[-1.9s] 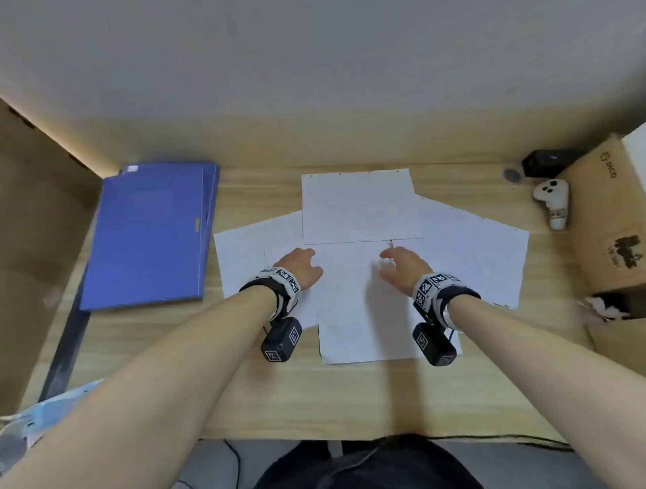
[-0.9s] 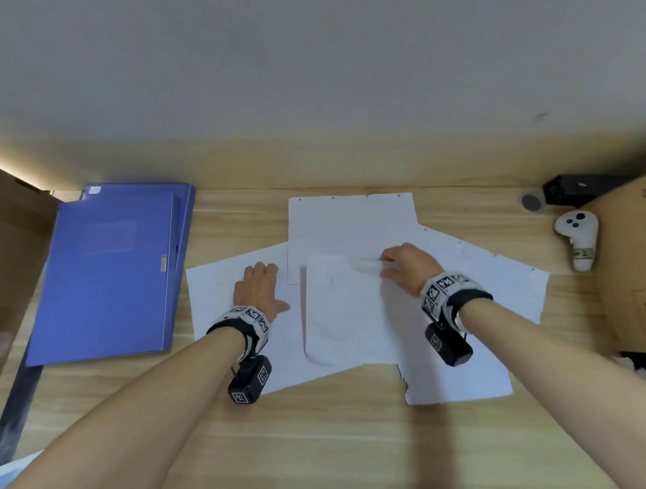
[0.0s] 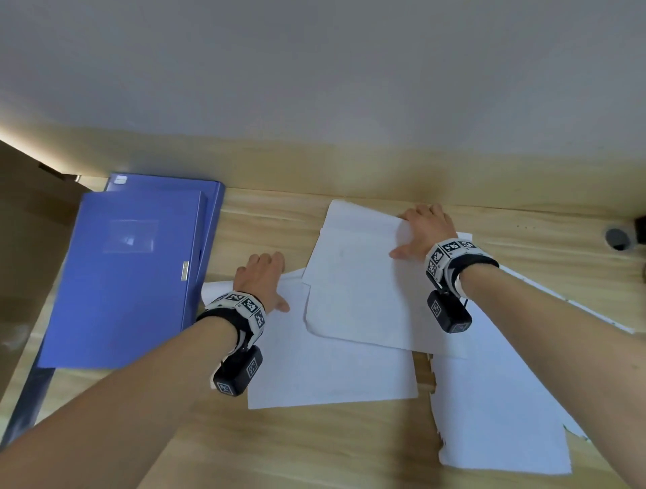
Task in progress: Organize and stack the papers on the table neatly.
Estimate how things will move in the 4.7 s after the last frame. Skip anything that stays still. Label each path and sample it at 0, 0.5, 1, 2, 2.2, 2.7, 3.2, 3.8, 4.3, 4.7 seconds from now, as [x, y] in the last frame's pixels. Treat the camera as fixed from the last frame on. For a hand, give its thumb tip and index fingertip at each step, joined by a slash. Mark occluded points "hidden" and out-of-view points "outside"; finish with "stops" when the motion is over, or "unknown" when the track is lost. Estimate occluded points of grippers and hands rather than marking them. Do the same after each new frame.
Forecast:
torn-edged printed text sheet: [495, 383] [495, 383] [495, 383] [495, 383] [495, 383] [475, 384] [483, 391] [491, 359] outside [528, 300]
torn white sheet with holes: [555, 323] [555, 323] [555, 323] [555, 323] [555, 323] [555, 323] [558, 342] [544, 236] [469, 302] [423, 330]
white sheet with printed map: [384, 267] [404, 282] [439, 321] [326, 373] [324, 379] [347, 385] stops
white sheet with rounded corner: [368, 287] [377, 304] [417, 338] hidden hidden hidden hidden hidden hidden hidden
white text sheet with logo: [313, 348] [290, 319] [276, 282] [228, 391] [219, 396] [253, 388] stops
left hand: [287, 309]/[278, 271] [262, 280]/[273, 270] [262, 302]/[281, 285] [251, 406]/[264, 377] [260, 378]/[266, 373] [387, 330]/[393, 323] [479, 290]/[498, 262] [464, 221]/[456, 224] [419, 339]/[432, 348] [384, 367]/[391, 372]
right hand: [392, 253]/[402, 218] [454, 276]/[470, 274] [491, 321]/[499, 329] [286, 370]/[297, 393] [332, 367]/[333, 384] [509, 379]/[535, 362] [521, 393]/[550, 405] [558, 379]/[564, 385] outside [531, 378]/[525, 369]

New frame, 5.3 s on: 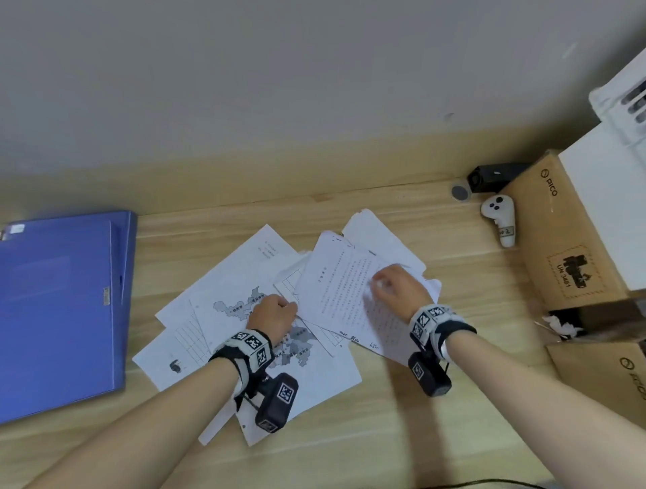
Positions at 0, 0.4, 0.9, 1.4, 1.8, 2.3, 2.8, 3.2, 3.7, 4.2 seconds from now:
torn-edged printed text sheet: [361, 297] [357, 301] [348, 309] [350, 323] [291, 346] [284, 355] [324, 347] [316, 346] [299, 343] [272, 342]
torn white sheet with holes: [348, 277] [334, 267] [349, 307] hidden hidden hidden hidden hidden hidden hidden
white text sheet with logo: [182, 368] [182, 368] [182, 368] [182, 368] [182, 368] [219, 408] [224, 397] [219, 401] [211, 362] [203, 344]
left hand: [293, 307]/[293, 319] [289, 280]/[293, 288] [289, 284]/[294, 294] [207, 317]/[205, 300] [227, 343]/[223, 319] [214, 351]/[209, 320] [222, 351]/[203, 321] [192, 348]/[203, 346] [190, 330]/[202, 323] [227, 358]/[237, 360]
right hand: [373, 282]/[374, 282] [381, 280]/[386, 276] [355, 279]/[355, 265] [365, 293]/[371, 295] [312, 320]/[323, 313] [313, 330]/[320, 323] [344, 330]/[357, 319] [344, 323]/[346, 319] [326, 310]/[327, 308] [298, 331]/[309, 323]

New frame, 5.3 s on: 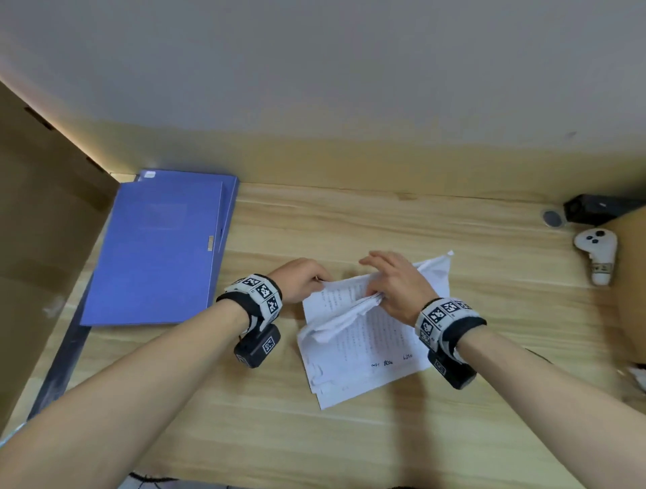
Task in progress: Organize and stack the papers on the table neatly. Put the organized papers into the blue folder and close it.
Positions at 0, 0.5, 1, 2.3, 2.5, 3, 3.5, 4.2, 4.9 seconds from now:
torn-edged printed text sheet: [368, 333] [366, 232] [354, 330] [324, 290] [301, 283] [294, 270] [324, 278] [430, 348] [427, 336]
blue box folder: [155, 251] [155, 251] [155, 251] [155, 251] [156, 249] [154, 247] [192, 256] [317, 293] [319, 288]
left hand: [322, 284]/[329, 287] [284, 219]/[263, 210] [328, 330]/[326, 303] [220, 302]/[224, 284] [211, 305]/[179, 261] [198, 313]/[175, 262] [213, 321]/[220, 265] [354, 356]/[355, 318] [365, 333]/[349, 297]
right hand: [380, 300]/[374, 301] [403, 231]/[408, 219] [379, 331]/[395, 305] [340, 285]/[348, 279] [317, 276]/[326, 272] [310, 264]/[316, 264] [343, 274]/[351, 274] [450, 348]/[459, 353] [447, 337]/[451, 336]

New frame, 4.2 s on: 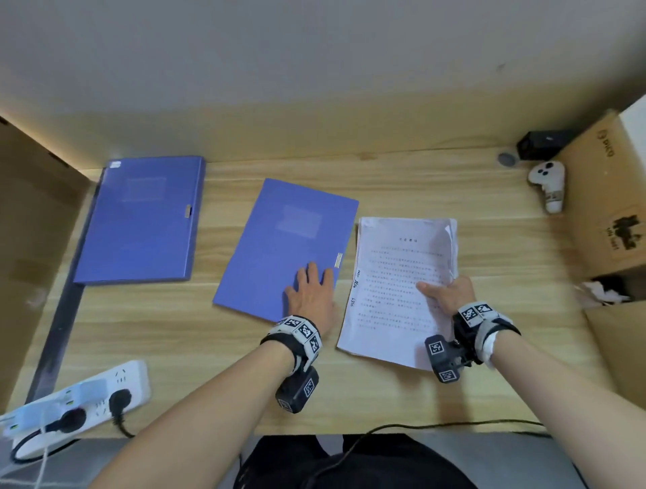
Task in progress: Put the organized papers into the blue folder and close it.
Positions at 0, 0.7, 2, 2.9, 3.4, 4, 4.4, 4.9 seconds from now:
torn-edged printed text sheet: [400, 288] [394, 276] [289, 221] [238, 241] [296, 237] [302, 237] [308, 237] [310, 237]
blue box folder: [288, 252] [290, 247] [241, 234] [286, 242] [301, 246] stops
left hand: [329, 304]/[326, 271] [337, 282]/[319, 253] [255, 230]/[253, 237] [207, 242]/[200, 252] [272, 250]/[271, 257] [282, 239]/[273, 234] [291, 232]/[273, 219] [289, 224]/[279, 212]
right hand: [417, 285]/[427, 289] [412, 273]/[416, 273] [298, 215]/[306, 211] [338, 229]/[350, 215] [340, 234]/[347, 223] [337, 239]/[335, 227] [340, 234]/[345, 212] [342, 234]/[345, 213]

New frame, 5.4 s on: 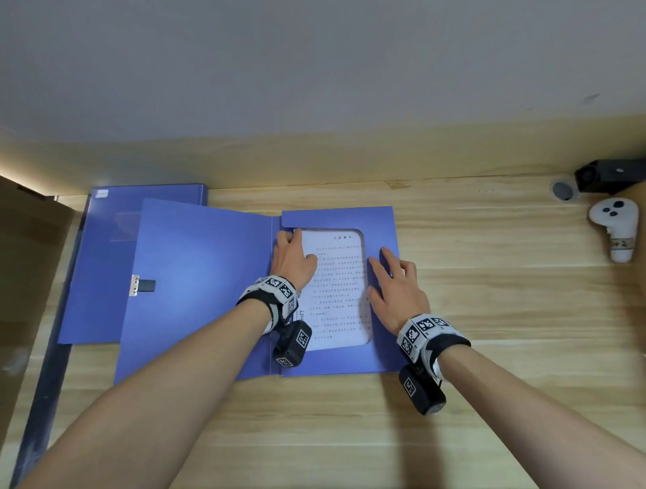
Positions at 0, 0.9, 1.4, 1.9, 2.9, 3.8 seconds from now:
blue box folder: [323, 290] [323, 290] [308, 290] [339, 308] [349, 283] [164, 256]
left hand: [310, 257]/[300, 236] [271, 304]/[252, 273] [154, 322]/[132, 300] [291, 305]/[281, 258] [289, 315]/[289, 319] [65, 273]/[82, 259]
right hand: [375, 288]/[373, 260] [378, 291]/[380, 260] [386, 340]/[386, 310] [399, 321]/[398, 298] [399, 296]/[399, 304] [183, 270]/[183, 262]

